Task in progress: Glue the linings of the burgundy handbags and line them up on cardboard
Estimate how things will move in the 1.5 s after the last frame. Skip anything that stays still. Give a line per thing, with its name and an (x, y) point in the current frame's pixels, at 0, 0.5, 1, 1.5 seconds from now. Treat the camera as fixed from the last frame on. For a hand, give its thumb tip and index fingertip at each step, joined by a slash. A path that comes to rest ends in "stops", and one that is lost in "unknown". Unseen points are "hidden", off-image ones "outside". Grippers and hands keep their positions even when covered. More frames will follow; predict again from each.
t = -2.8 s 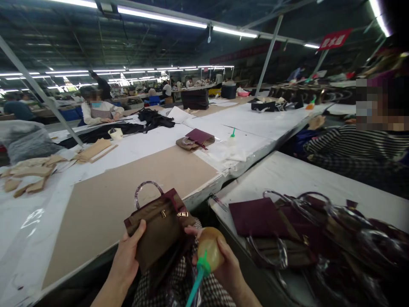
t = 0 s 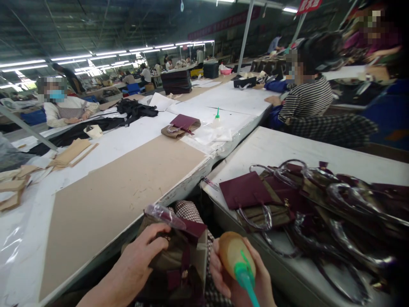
burgundy handbag with olive lining: (179, 260) (141, 276) (159, 264) (157, 266)
amber glue bottle with green nozzle: (236, 258) (229, 270) (215, 259) (210, 256)
left hand: (147, 264)/(170, 253) (130, 244)/(130, 246) (154, 250)/(156, 230) (159, 279)/(159, 226)
right hand: (241, 237)/(218, 249) (227, 233)/(191, 265) (216, 231)/(192, 257) (212, 224)/(186, 245)

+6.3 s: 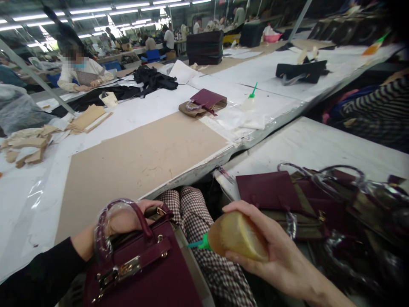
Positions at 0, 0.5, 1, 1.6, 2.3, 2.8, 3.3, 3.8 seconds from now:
burgundy handbag with olive lining: (146, 271) (142, 286) (147, 278) (151, 269) (155, 269) (155, 272) (150, 281) (150, 283)
amber glue bottle with green nozzle: (235, 238) (245, 258) (258, 246) (224, 227) (220, 231) (222, 234) (222, 246) (226, 241)
right hand: (226, 248)/(226, 211) (234, 277)/(228, 231) (256, 247)/(246, 221) (219, 232)/(223, 210) (215, 236)/(215, 215) (218, 237)/(219, 218) (217, 251)/(218, 228) (221, 238)/(223, 228)

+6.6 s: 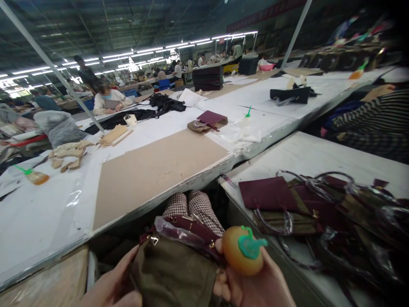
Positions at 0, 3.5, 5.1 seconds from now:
burgundy handbag with olive lining: (178, 266) hidden (168, 242)
amber glue bottle with green nozzle: (243, 250) (223, 205) (228, 217)
right hand: (246, 233)/(222, 247) (222, 215)/(228, 188) (224, 227)/(223, 201)

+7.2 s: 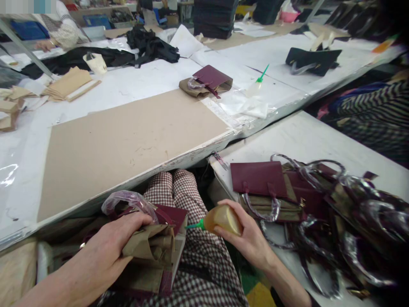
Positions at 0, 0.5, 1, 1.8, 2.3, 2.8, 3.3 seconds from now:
burgundy handbag with olive lining: (148, 247) (147, 246) (145, 250) (148, 257) stops
amber glue bottle with green nozzle: (221, 221) (227, 221) (220, 224) (217, 230) (218, 227) (218, 227) (226, 258)
left hand: (126, 248)/(150, 224) (128, 245)/(150, 222) (126, 252)/(150, 229) (128, 269)/(151, 248) (124, 269)/(149, 246) (128, 263)/(149, 243) (127, 262)/(149, 243)
right hand: (216, 225)/(219, 206) (225, 220)/(229, 204) (216, 227)/(220, 208) (212, 233)/(215, 215) (214, 227)/(219, 213) (216, 223)/(217, 215) (225, 253)/(218, 242)

